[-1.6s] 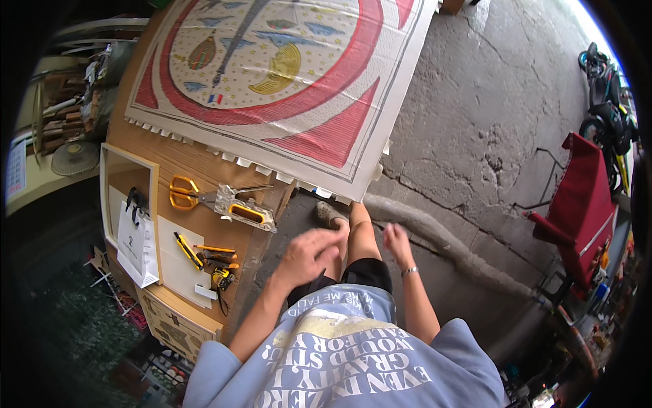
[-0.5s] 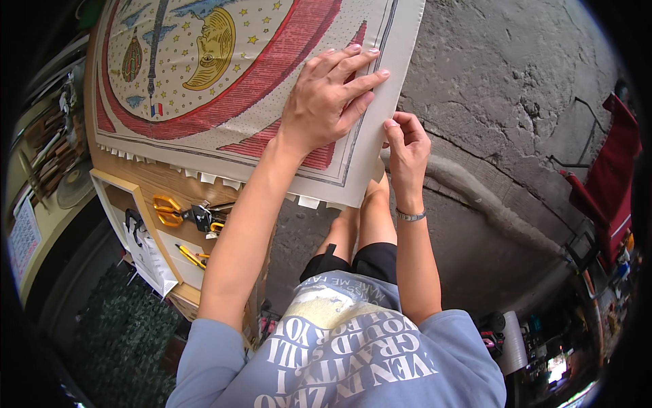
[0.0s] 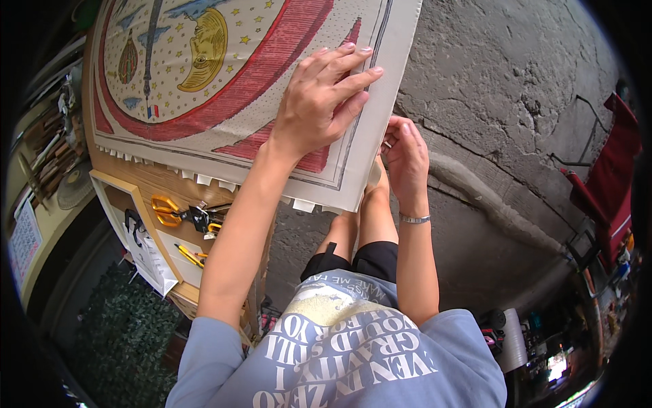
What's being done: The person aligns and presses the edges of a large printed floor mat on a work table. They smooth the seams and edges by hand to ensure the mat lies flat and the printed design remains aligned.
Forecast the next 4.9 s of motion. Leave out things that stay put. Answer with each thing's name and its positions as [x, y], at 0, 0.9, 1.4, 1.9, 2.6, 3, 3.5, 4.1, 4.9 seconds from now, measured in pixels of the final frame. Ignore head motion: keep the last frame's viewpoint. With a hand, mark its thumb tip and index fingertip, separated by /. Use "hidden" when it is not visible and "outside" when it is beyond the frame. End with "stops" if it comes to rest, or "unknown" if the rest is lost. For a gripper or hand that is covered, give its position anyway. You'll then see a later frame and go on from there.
large Paris-print fabric mat: [234, 66] [236, 68] [235, 69] [234, 68] [232, 71] [225, 73] [229, 89] [255, 76] [269, 56]
left hand: [361, 94]/[379, 73] [343, 99]/[357, 79] [342, 98]/[356, 79] [340, 96]/[357, 77] [338, 98]/[354, 78] [336, 100]/[352, 81] [339, 108]/[351, 88] [353, 103]/[370, 85] [366, 102]/[386, 83]
right hand: [400, 125]/[386, 121] [397, 127]/[388, 129] [396, 124]/[387, 127] [388, 120]/[373, 119] [390, 118]/[373, 114] [383, 139]/[368, 145] [370, 168]/[371, 170] [377, 183]/[384, 177] [394, 167]/[394, 170]

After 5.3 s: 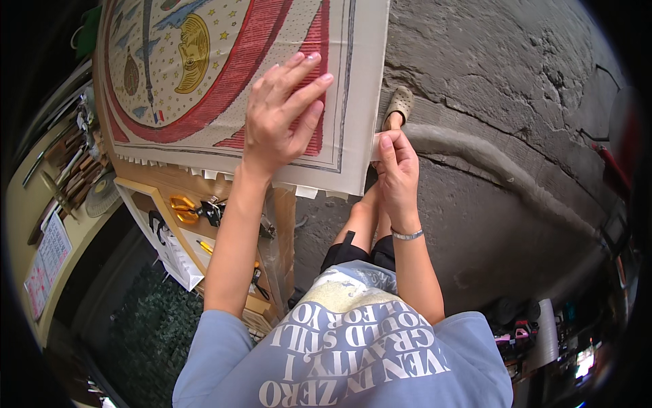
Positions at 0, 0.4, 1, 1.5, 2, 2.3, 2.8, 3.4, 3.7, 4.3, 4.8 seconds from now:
large Paris-print fabric mat: [219, 61] [218, 65] [221, 65] [223, 65] [232, 62] [236, 59] [235, 61] [230, 62] [231, 61] [229, 59] [224, 48]
left hand: [318, 101]/[332, 78] [331, 132]/[342, 97] [338, 82]/[339, 47] [330, 74]/[331, 42] [318, 78]/[321, 48] [305, 87]/[308, 58] [309, 84]/[314, 55] [318, 82]/[322, 52] [319, 82]/[321, 54] [322, 76]/[326, 47] [301, 93]/[305, 60]
right hand: [382, 137]/[375, 143] [381, 135]/[373, 144] [381, 131]/[368, 136] [371, 134]/[344, 120] [357, 134]/[341, 127] [393, 149]/[379, 141] [375, 140]/[364, 142] [366, 142]/[344, 124] [363, 141]/[335, 132] [371, 160]/[366, 157] [351, 170]/[341, 172]

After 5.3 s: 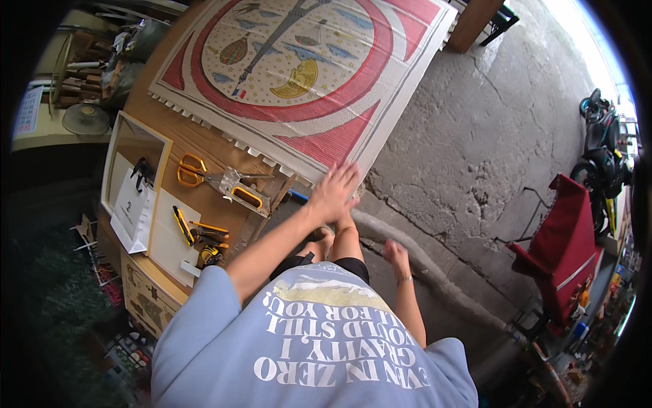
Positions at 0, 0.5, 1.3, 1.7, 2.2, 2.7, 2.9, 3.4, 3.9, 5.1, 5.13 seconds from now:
large Paris-print fabric mat: [295, 56] [295, 56] [295, 56] [295, 56] [295, 56] [295, 56] [295, 56] [295, 56] [295, 56] [346, 20] [347, 19]
left hand: [357, 198]/[359, 168] [347, 238]/[341, 209] [350, 201]/[356, 205] [348, 202]/[353, 205] [378, 198]/[357, 173] [403, 198]/[376, 174] [419, 175]/[398, 144] [445, 95]/[436, 70] [436, 3]/outside [447, 14]/[452, 10] [447, 14]/[452, 10]
right hand: [390, 242]/[385, 248] [389, 277]/[388, 279] [414, 192]/[413, 194] [416, 177]/[415, 179] [407, 152]/[400, 131] [460, 162]/[458, 155] [464, 203]/[462, 209] [479, 156]/[474, 162] [465, 30]/[458, 30] [451, 23]/[446, 23] [451, 23]/[445, 23]

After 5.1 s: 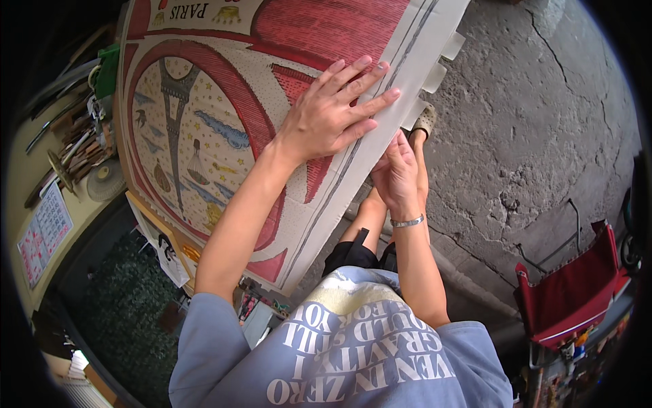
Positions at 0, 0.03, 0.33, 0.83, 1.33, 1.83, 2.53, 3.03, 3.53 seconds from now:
large Paris-print fabric mat: [224, 133] [224, 133] [226, 131] [227, 129] [226, 130] [225, 130] [228, 126] [232, 129] [194, 211]
right hand: [397, 132]/[383, 130] [398, 132]/[383, 129] [412, 141]/[402, 142] [396, 139]/[392, 141] [392, 138]/[389, 135] [393, 135]/[392, 125] [398, 131]/[409, 119] [397, 130]/[409, 115] [391, 221]/[393, 206]

